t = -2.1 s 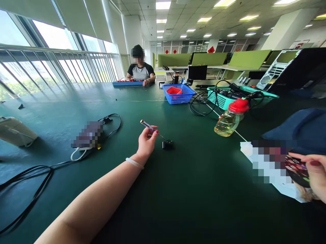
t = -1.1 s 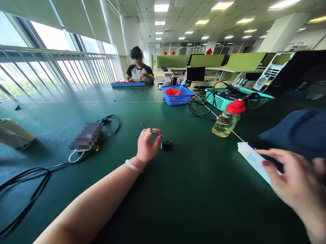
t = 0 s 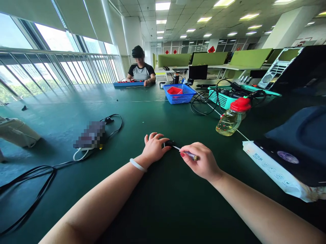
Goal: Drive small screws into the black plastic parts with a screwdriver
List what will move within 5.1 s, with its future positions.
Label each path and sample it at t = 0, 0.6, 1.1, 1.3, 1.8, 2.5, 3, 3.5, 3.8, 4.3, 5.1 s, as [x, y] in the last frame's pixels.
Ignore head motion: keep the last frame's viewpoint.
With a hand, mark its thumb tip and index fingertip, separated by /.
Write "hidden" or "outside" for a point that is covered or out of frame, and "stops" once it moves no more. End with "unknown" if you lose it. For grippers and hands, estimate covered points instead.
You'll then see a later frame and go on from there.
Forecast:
small screwdriver: [185, 152] [183, 156] [177, 164] [181, 160] [181, 160] [182, 160] [182, 160] [181, 161] [182, 161] [183, 158] [191, 144]
right hand: [181, 152]/[181, 154] [178, 157]/[177, 156] [169, 165]/[174, 165] [174, 158]/[176, 162] [175, 157]/[176, 162] [176, 156]/[175, 161] [176, 157]/[177, 163] [176, 157]/[177, 163] [177, 157]/[177, 163] [178, 155]/[177, 160] [189, 137]/[186, 144]

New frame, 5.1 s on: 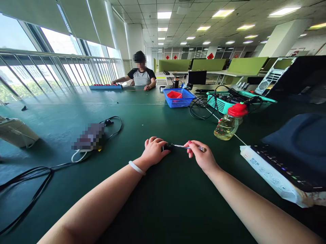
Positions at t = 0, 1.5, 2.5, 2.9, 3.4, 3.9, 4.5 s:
black plastic housing: [168, 147] [167, 148] [169, 155] stops
left hand: [169, 151]/[168, 145] [169, 153]/[169, 146] [172, 163]/[172, 155] [172, 163]/[172, 156] [173, 163]/[172, 156] [173, 163]/[173, 156] [172, 161]/[171, 153]
right hand: [188, 141]/[184, 147] [186, 142]/[184, 141] [187, 141]/[195, 129] stops

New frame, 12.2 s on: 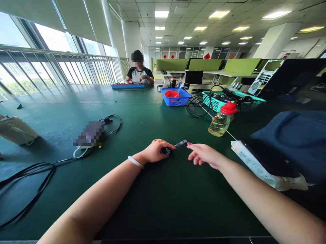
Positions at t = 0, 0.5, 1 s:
right hand: [188, 143]/[188, 148] [182, 134]/[181, 138] [180, 134]/[183, 137]

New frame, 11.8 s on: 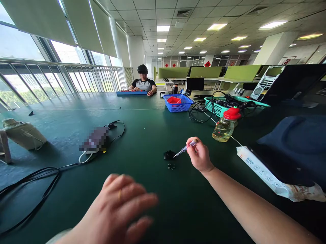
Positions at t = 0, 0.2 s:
left hand: [140, 213]/[154, 199] [169, 157]/[170, 143]
right hand: [186, 145]/[187, 146] [184, 151]/[183, 150]

